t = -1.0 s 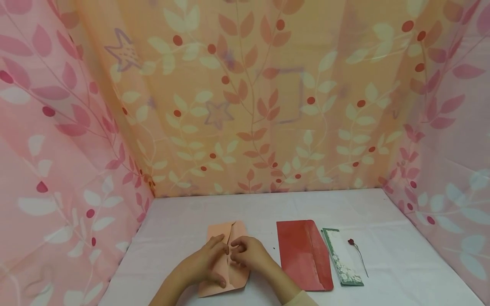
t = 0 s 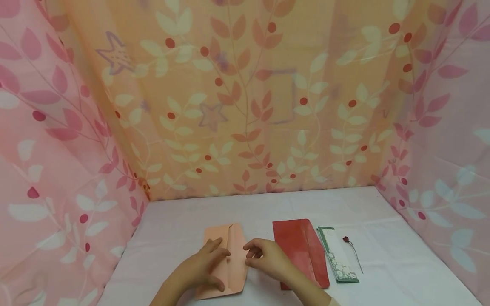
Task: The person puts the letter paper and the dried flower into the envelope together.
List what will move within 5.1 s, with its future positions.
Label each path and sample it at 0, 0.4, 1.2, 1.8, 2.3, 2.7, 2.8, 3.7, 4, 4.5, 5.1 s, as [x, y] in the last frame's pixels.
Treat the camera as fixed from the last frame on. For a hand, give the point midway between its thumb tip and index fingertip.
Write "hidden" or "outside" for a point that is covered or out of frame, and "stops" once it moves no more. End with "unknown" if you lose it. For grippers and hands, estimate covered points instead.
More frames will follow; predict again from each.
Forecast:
left hand: [225, 274] [224, 268] [243, 261] [284, 265] [298, 259] [306, 255] [307, 255] [312, 259] [313, 262] [309, 261] [303, 261]
right hand: [243, 258] [255, 256] [284, 253] [306, 248] [316, 246] [318, 249] [318, 251] [317, 258] stops

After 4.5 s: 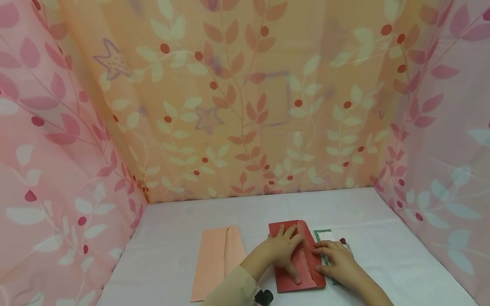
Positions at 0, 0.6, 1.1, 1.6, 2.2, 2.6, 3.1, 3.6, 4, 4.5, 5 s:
folded white letter paper with green floral border: [325, 236] [325, 236] [325, 236] [325, 236] [325, 236] [325, 236] [325, 236] [336, 252] stops
left hand: [304, 263] [299, 263] [294, 266] stops
right hand: [313, 262] [314, 262] [309, 265] [307, 267] [329, 247] [338, 247] [339, 255] [338, 262] [338, 260] [338, 260] [341, 258]

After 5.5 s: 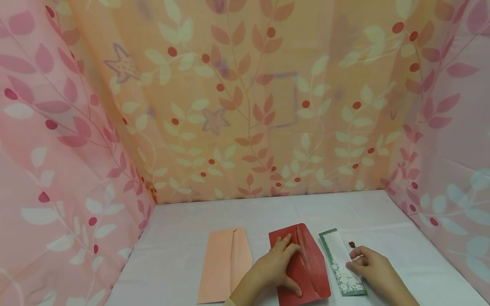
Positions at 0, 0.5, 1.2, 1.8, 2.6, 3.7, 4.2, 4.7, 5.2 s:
folded white letter paper with green floral border: [342, 262] [346, 261] [348, 258] [336, 250] [327, 254] [316, 263] [312, 261] [311, 264] [303, 266]
right hand: [348, 264] [350, 261] [351, 257] [340, 252] [329, 254] [321, 261] [316, 258] [313, 261] [315, 268]

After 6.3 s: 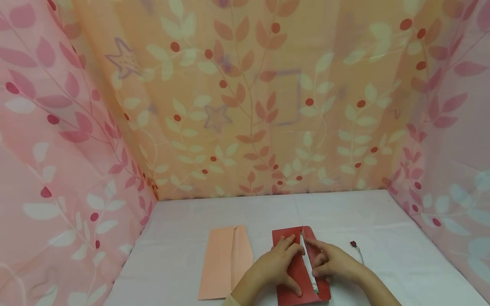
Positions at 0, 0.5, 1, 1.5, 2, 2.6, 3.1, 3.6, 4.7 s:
right hand: [308, 258] [305, 261] [302, 262] [304, 261] [317, 256] [344, 249] [359, 247] [359, 252] [360, 258]

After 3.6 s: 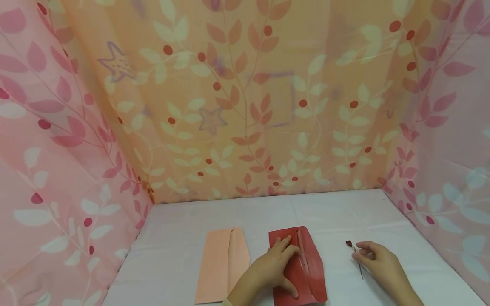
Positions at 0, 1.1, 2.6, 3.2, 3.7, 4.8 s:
dried red rose with thin stem: [357, 257] [355, 257] [351, 249] [329, 250] [317, 252] [300, 254]
right hand: [355, 252] [356, 258] [351, 248] [329, 249] [318, 251] [299, 257]

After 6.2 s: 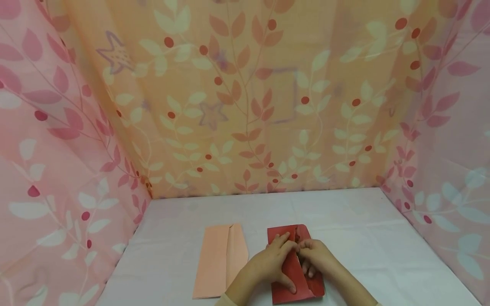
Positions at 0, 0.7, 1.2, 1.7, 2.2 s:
right hand: [296, 254] [295, 256] [295, 257] [295, 259] [305, 245]

